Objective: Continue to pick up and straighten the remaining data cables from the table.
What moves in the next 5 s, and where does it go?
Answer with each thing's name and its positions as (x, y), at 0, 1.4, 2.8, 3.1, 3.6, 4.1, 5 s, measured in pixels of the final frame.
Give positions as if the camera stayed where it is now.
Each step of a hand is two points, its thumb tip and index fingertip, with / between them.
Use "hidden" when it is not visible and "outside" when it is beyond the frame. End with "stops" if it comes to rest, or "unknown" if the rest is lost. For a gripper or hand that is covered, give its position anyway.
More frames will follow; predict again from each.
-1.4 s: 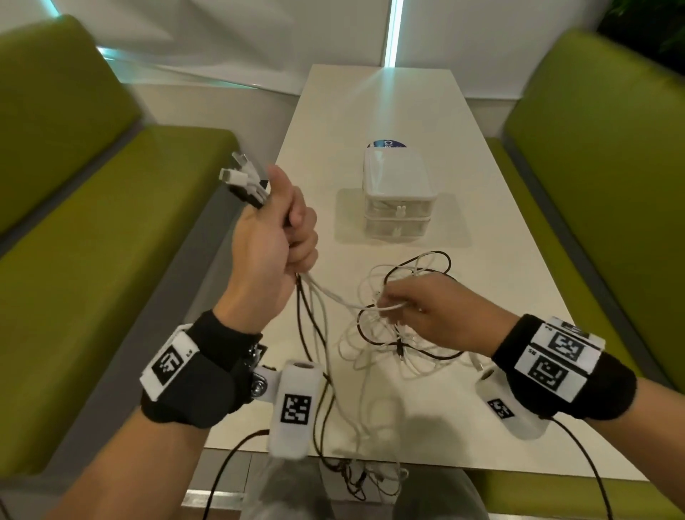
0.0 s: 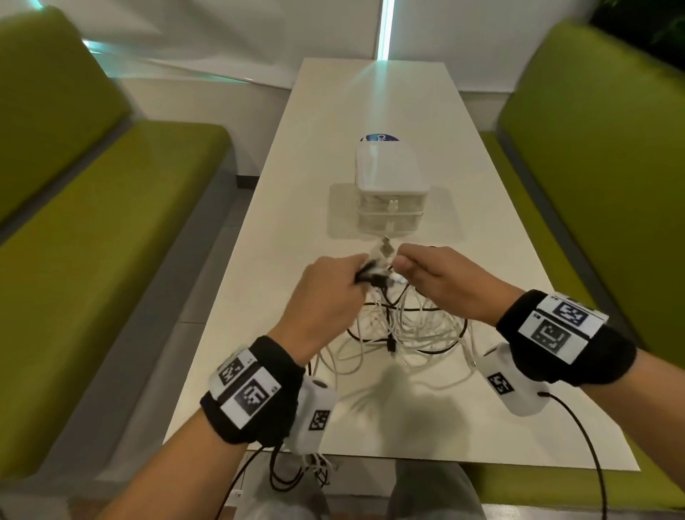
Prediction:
bundle of black and white data cables: (371, 274) (360, 260) (332, 245) (282, 219) (197, 194) (178, 194) (269, 232)
white data cable: (394, 277) (383, 263) (371, 252) (352, 231) (324, 221) (312, 229) (369, 270)
left hand: (363, 275)/(370, 280) (354, 259)/(368, 269) (333, 249)/(346, 251) (299, 202)/(312, 216) (219, 166)/(245, 190) (197, 168)/(219, 189) (296, 217)/(302, 244)
right hand: (395, 259)/(407, 282) (381, 267)/(396, 291) (381, 262)/(398, 285) (384, 256)/(388, 277) (384, 262)/(372, 257) (388, 286)/(369, 279) (384, 390)/(370, 397)

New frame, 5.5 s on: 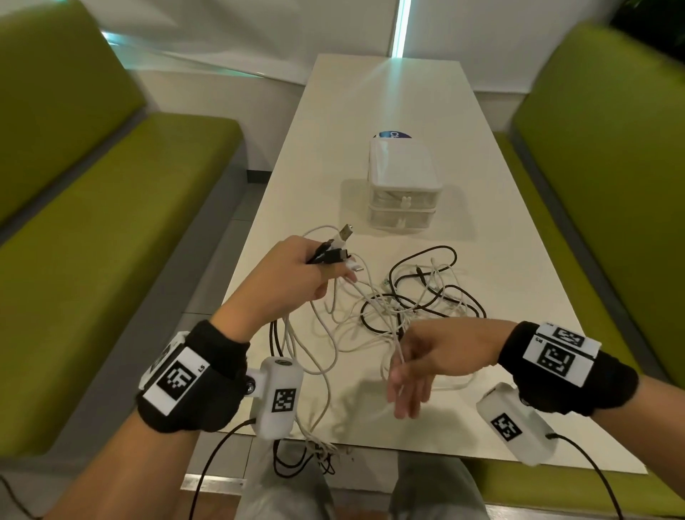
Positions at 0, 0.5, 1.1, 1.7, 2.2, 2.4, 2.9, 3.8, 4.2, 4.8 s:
bundle of black and white data cables: (329, 252) (325, 249) (319, 249) (277, 203) (277, 197) (273, 197) (287, 189) (293, 216) (275, 200) (308, 202)
white data cable: (385, 316) (355, 308) (348, 311) (350, 354) (335, 368) (336, 369) (335, 415) (352, 447) (371, 451) (368, 402)
left hand: (350, 259)/(350, 281) (346, 249)/(349, 281) (356, 246)/(357, 293) (305, 186)/(304, 246) (304, 179)/(306, 239) (301, 179)/(302, 238) (320, 169)/(320, 242) (336, 197)/(325, 284) (312, 178)/(308, 260) (336, 187)/(333, 253)
right hand: (389, 375)/(391, 399) (370, 333)/(367, 314) (347, 308)/(352, 315) (407, 371)/(438, 376) (347, 412)/(332, 367) (355, 425)/(352, 405) (349, 423)/(357, 424) (367, 455)/(369, 395) outside (378, 375)/(373, 385)

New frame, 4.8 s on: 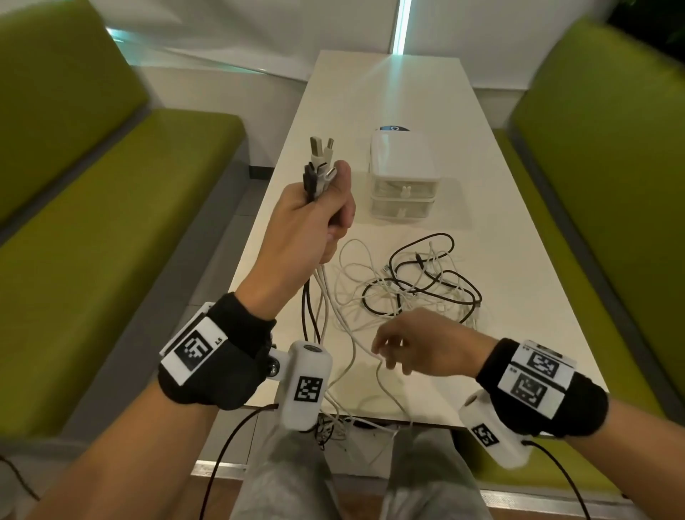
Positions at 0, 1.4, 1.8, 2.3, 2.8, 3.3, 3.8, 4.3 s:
bundle of black and white data cables: (318, 179) (362, 227) (365, 232) (371, 212) (365, 190) (363, 197) (345, 168) (328, 190)
white data cable: hidden (401, 277) (427, 236) (394, 210) (436, 158) (402, 213) (388, 246) (384, 248)
left hand: (343, 166)/(340, 226) (379, 217)/(375, 262) (381, 221)/(399, 255) (387, 200)/(393, 229) (382, 175)/(394, 210) (390, 178)/(411, 212) (371, 138)/(376, 185) (344, 167)/(371, 196)
right hand: (380, 349)/(375, 358) (407, 287)/(406, 287) (433, 240)/(429, 249) (401, 200)/(395, 201) (442, 167)/(445, 151) (409, 225)/(400, 198) (398, 261)/(392, 298) (389, 272)/(396, 303)

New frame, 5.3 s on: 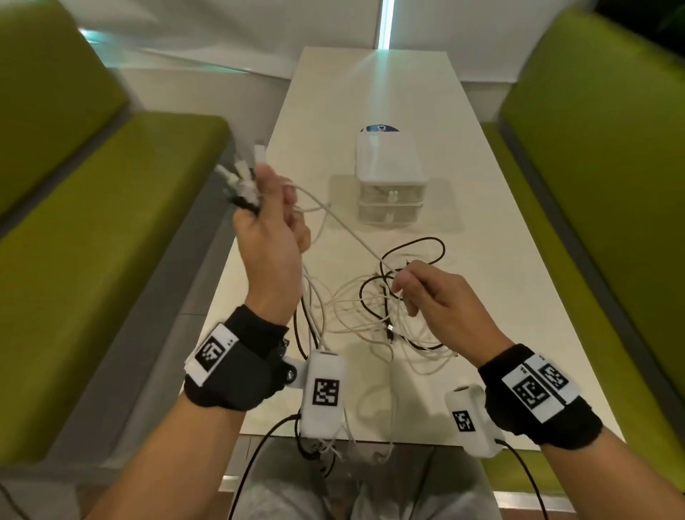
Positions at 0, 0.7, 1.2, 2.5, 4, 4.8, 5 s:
bundle of black and white data cables: (246, 193) (361, 258) (208, 179) (361, 239) (241, 195) (228, 186) (222, 185)
white data cable: (348, 231) (380, 268) (334, 230) (386, 255) (332, 330) (336, 327) (347, 318)
left hand: (263, 166)/(290, 195) (374, 253)/(388, 277) (226, 140)/(266, 177) (372, 234)/(376, 241) (273, 167)/(288, 221) (269, 160)/(284, 217) (266, 161)/(283, 218)
right hand: (400, 274)/(398, 296) (382, 270)/(365, 246) (385, 283)/(402, 302) (388, 266)/(383, 273) (347, 367)/(349, 369) (364, 349)/(360, 348) (371, 324)/(356, 284)

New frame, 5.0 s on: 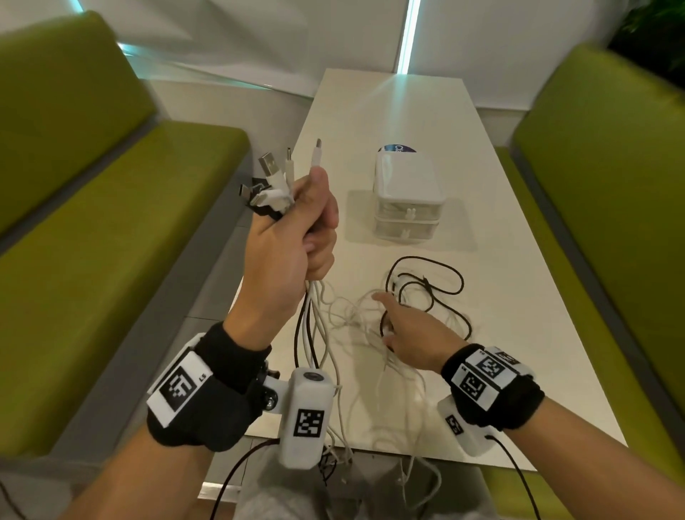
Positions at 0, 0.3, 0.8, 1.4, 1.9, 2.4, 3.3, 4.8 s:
bundle of black and white data cables: (275, 195) (263, 197) (270, 201) (270, 201) (263, 202) (258, 200) (256, 199) (274, 202)
white data cable: (369, 327) (376, 321) (379, 328) (395, 344) (378, 366) (381, 335) (385, 402) (371, 409)
left hand: (315, 176)/(327, 228) (305, 170)/(314, 224) (306, 178)/(318, 228) (309, 172)/(327, 228) (299, 172)/(322, 224) (297, 169)/(316, 223) (294, 169)/(314, 221) (313, 174)/(331, 229)
right hand: (386, 335)/(373, 296) (399, 311)/(385, 289) (388, 333)/(386, 318) (399, 424)/(382, 430) (390, 390)/(387, 389) (379, 365)/(384, 358) (378, 382)/(378, 376) (408, 421)/(396, 414)

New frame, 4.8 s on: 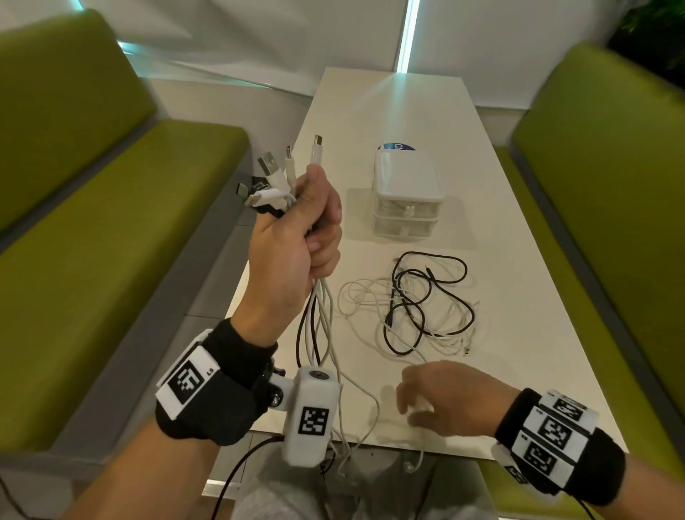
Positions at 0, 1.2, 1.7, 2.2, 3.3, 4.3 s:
bundle of black and white data cables: (274, 196) (317, 227) (308, 228) (282, 197) (401, 278) (303, 210)
white data cable: (433, 332) (372, 281) (362, 292) (385, 288) (451, 267) (421, 132)
black data cable: (427, 300) (427, 300) (427, 300) (427, 300) (427, 300) (404, 274)
left hand: (312, 169)/(330, 223) (341, 208)/(373, 242) (361, 215)/(378, 205) (321, 179)/(369, 207) (415, 278)/(424, 267) (330, 194)/(346, 191)
right hand: (406, 415)/(394, 408) (383, 303)/(371, 291) (384, 316)/(365, 311) (422, 301)/(436, 333) (408, 290)/(397, 314) (444, 221)/(429, 231)

